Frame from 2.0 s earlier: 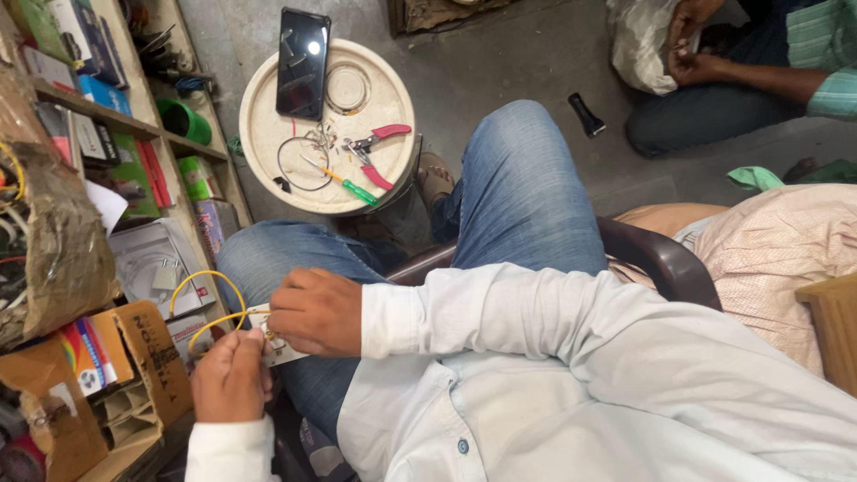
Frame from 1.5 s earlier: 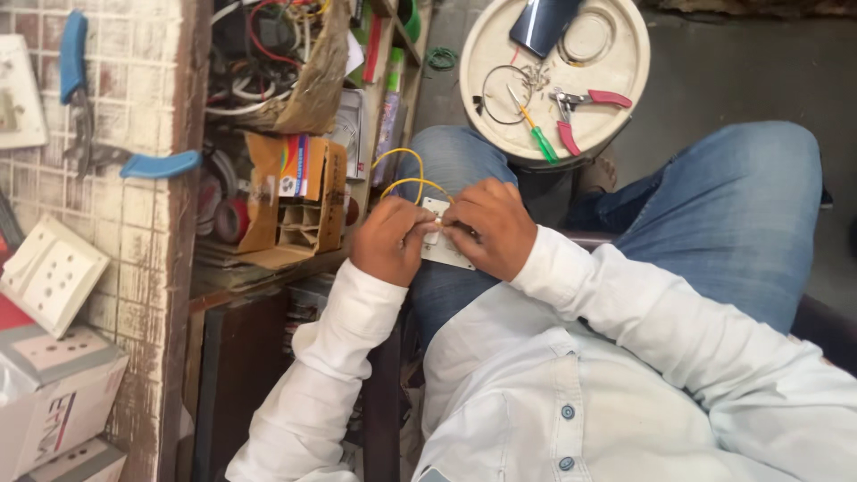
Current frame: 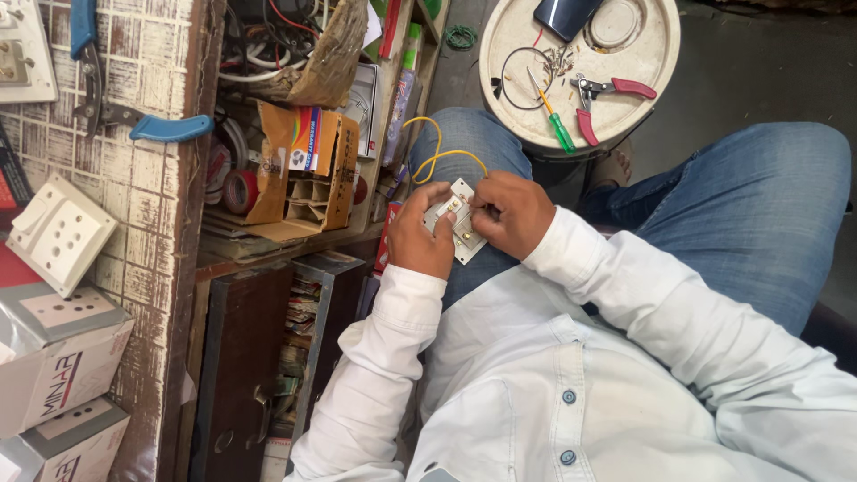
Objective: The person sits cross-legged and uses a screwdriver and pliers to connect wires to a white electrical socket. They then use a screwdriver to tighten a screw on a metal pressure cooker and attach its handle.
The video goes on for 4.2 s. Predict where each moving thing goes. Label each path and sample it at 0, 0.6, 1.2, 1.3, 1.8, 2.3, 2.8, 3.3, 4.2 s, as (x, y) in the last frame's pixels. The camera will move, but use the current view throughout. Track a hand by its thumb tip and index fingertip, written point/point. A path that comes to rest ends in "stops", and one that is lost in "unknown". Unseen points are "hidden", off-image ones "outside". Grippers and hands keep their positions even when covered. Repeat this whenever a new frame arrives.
white electrical socket: (458, 222) (461, 228) (459, 223) (458, 222) (462, 231) (472, 215) (486, 220) (479, 217) (486, 223)
yellow wire: (439, 153) (455, 139) (448, 147) (452, 146) (459, 137) (455, 145) (458, 144) (453, 141) (463, 139)
left hand: (448, 216)/(444, 187) (454, 206)/(450, 197) (451, 213)/(448, 194) (450, 212)/(447, 193) (449, 215)/(457, 205) (458, 214)/(453, 209) (454, 214)/(466, 203) (462, 219)/(451, 198) (477, 219)/(471, 200)

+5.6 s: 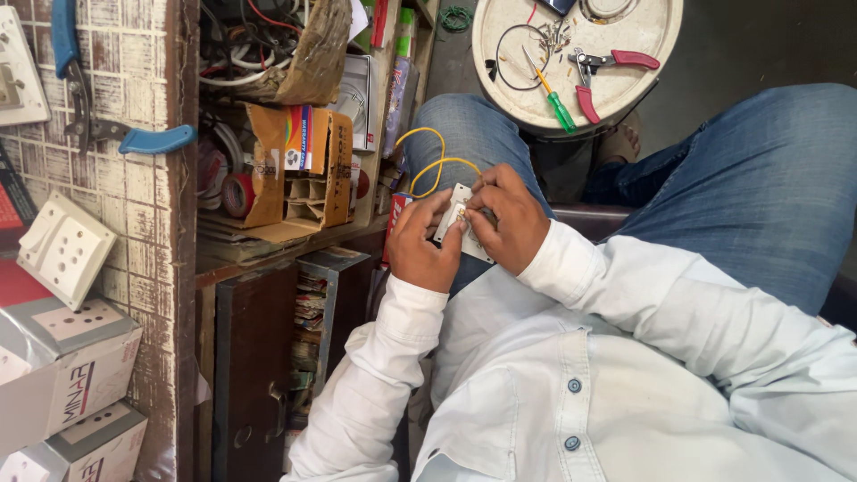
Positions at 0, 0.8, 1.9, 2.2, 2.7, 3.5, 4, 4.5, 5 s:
white electrical socket: (462, 224) (461, 231) (428, 262) (426, 264) (428, 261) (430, 259) (429, 259) (427, 266) (427, 266)
yellow wire: (442, 159) (433, 159) (439, 160) (438, 162) (444, 164) (446, 162) (445, 161) (459, 162) (363, 207)
green and yellow screwdriver: (552, 96) (543, 94) (515, 214) (513, 217) (509, 216) (515, 217) (545, 183) (520, 160) (420, 230)
left hand: (460, 226)/(449, 195) (465, 223)/(442, 214) (462, 228)/(459, 213) (463, 227)/(460, 214) (464, 228)/(465, 215) (466, 227)/(467, 213) (461, 228)/(437, 191) (456, 205)/(415, 171) (416, 217)/(415, 200)
right hand: (472, 215)/(475, 207) (544, 104)/(554, 79) (559, 226)/(517, 223) (555, 238)/(519, 228) (527, 233)/(532, 216) (526, 247)/(524, 221) (553, 179)/(561, 193) (498, 195)/(500, 178) (419, 236)/(390, 239)

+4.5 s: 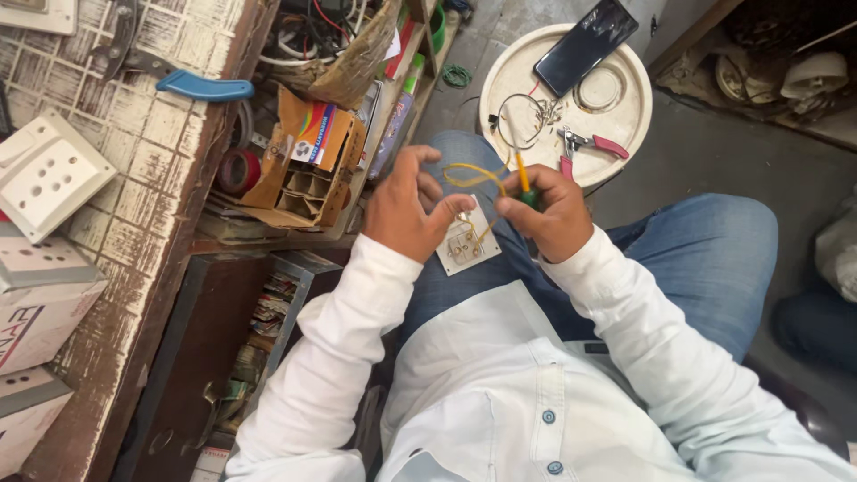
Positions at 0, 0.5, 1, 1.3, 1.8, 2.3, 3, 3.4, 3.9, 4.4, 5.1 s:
white electrical socket: (466, 238) (466, 238) (466, 238) (447, 240) (437, 236) (425, 243) (445, 234) (448, 227) (448, 235) (505, 232) (505, 232)
yellow wire: (474, 171) (382, 186) (426, 190) (424, 201) (404, 219) (418, 221) (420, 210) (417, 220) (445, 194) (478, 163) (492, 161)
green and yellow screwdriver: (525, 185) (441, 218) (484, 173) (452, 201) (433, 220) (438, 237) (442, 208) (469, 206) (473, 203) (576, 129) (588, 128)
red-handled pliers: (578, 147) (578, 147) (578, 147) (578, 147) (578, 147) (578, 147) (578, 147) (578, 147) (578, 147) (578, 147) (604, 134)
left hand: (465, 209)/(432, 169) (422, 212)/(424, 196) (404, 207)/(407, 189) (400, 214)/(412, 192) (387, 218)/(400, 205) (415, 267)/(422, 202) (403, 210)/(419, 215) (395, 240)/(403, 217) (440, 225)/(446, 214) (461, 199)/(459, 193) (471, 183)/(468, 178)
right hand: (503, 210)/(507, 195) (439, 222)/(416, 215) (502, 196)/(509, 189) (457, 232)/(467, 229) (464, 233)/(462, 225) (468, 243)/(460, 227) (462, 213)/(463, 207) (465, 216)/(470, 208) (459, 219)/(460, 211) (551, 151)/(560, 136) (589, 157)/(601, 130)

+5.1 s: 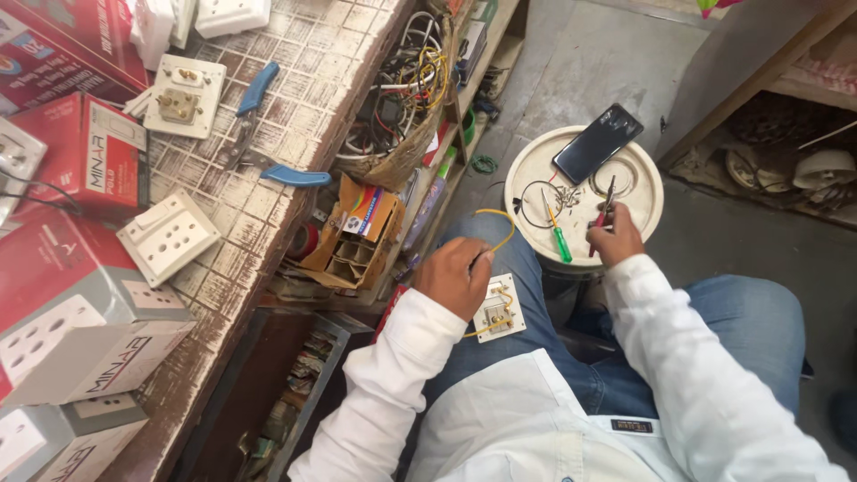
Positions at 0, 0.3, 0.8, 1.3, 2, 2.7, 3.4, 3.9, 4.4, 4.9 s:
white electrical socket: (497, 308) (497, 308) (497, 308) (497, 308) (497, 308) (497, 308) (497, 308) (506, 330) (519, 328) (519, 328)
yellow wire: (506, 236) (519, 228) (528, 238) (528, 227) (455, 342) (478, 334) (457, 333) (456, 304) hidden hidden
red-handled pliers: (604, 214) (551, 289) (545, 283) (536, 267) (512, 280) (512, 272) (567, 238) stops
left hand: (487, 254)/(485, 250) (498, 243)/(497, 240) (505, 247)/(504, 243) (513, 238)/(511, 233) (479, 250)/(478, 248) (510, 274)/(477, 264) (453, 238)/(461, 237) (463, 211)/(464, 193) (549, 262)/(536, 252) (501, 279)/(490, 275)
right hand: (592, 233)/(601, 209) (553, 314)/(540, 266) (539, 308)/(527, 254) (532, 290)/(533, 268) (506, 307)/(507, 260) (514, 298)/(512, 262) (547, 241)/(576, 216) (510, 310)/(512, 296) (527, 274)/(523, 250) (506, 282)/(508, 271)

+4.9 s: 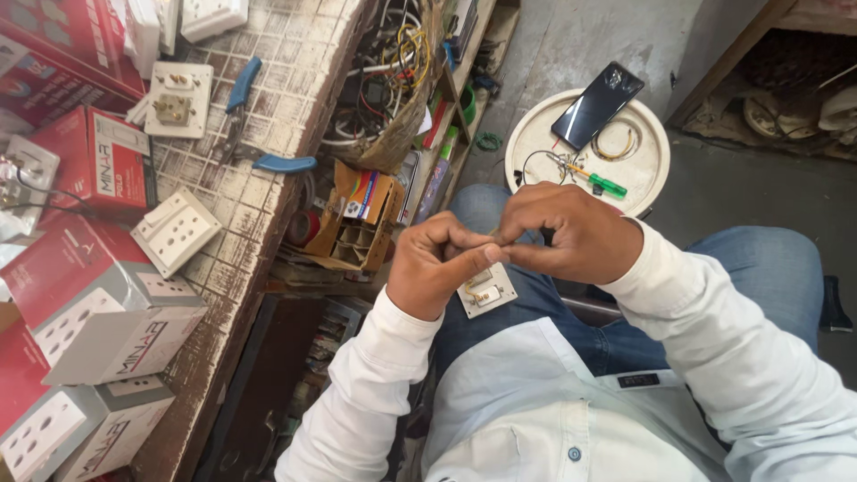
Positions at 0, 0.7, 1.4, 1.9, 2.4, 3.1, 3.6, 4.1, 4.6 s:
white electrical socket: (486, 289) (486, 289) (486, 289) (481, 262) (497, 246) (525, 225) (539, 228) stops
yellow wire: hidden (548, 243) (544, 234) (500, 248) (548, 242) (554, 237) (554, 230) stops
left hand: (495, 252)/(485, 250) (469, 284)/(465, 298) (465, 270)/(462, 297) (501, 303)/(480, 243) (490, 288)/(480, 271) (488, 280)/(487, 267) (497, 289)/(483, 276) stops
right hand: (500, 255)/(502, 244) (487, 294)/(488, 291) (494, 292)/(486, 279) (510, 274)/(504, 265) (504, 287)/(498, 275) (505, 276)/(506, 269) (511, 279)/(508, 272) stops

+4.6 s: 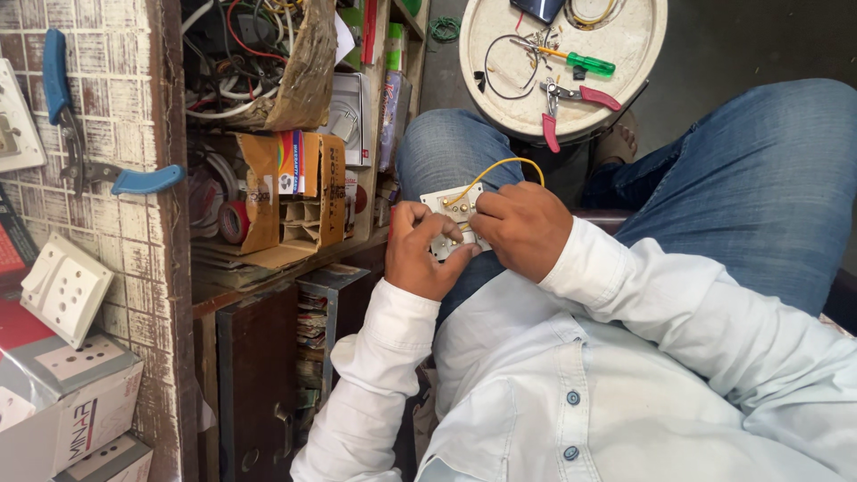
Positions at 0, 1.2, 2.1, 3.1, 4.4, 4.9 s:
white electrical socket: (455, 220) (458, 228) (458, 229) (452, 228) (383, 228) (376, 237)
yellow wire: (522, 159) (519, 155) (522, 159) (522, 160) (478, 156) (472, 157)
green and yellow screwdriver: (574, 59) (574, 59) (574, 59) (574, 59) (553, 138) (482, 233)
left hand: (471, 251)/(456, 235) (477, 261)/(459, 241) (477, 262)/(461, 240) (471, 258)/(458, 246) (440, 232)/(426, 216) (435, 235)/(426, 224)
right hand: (485, 237)/(477, 227) (498, 245)/(480, 238) (493, 245)/(474, 240) (492, 242)/(473, 237) (579, 144)/(576, 128) (521, 230)/(502, 226)

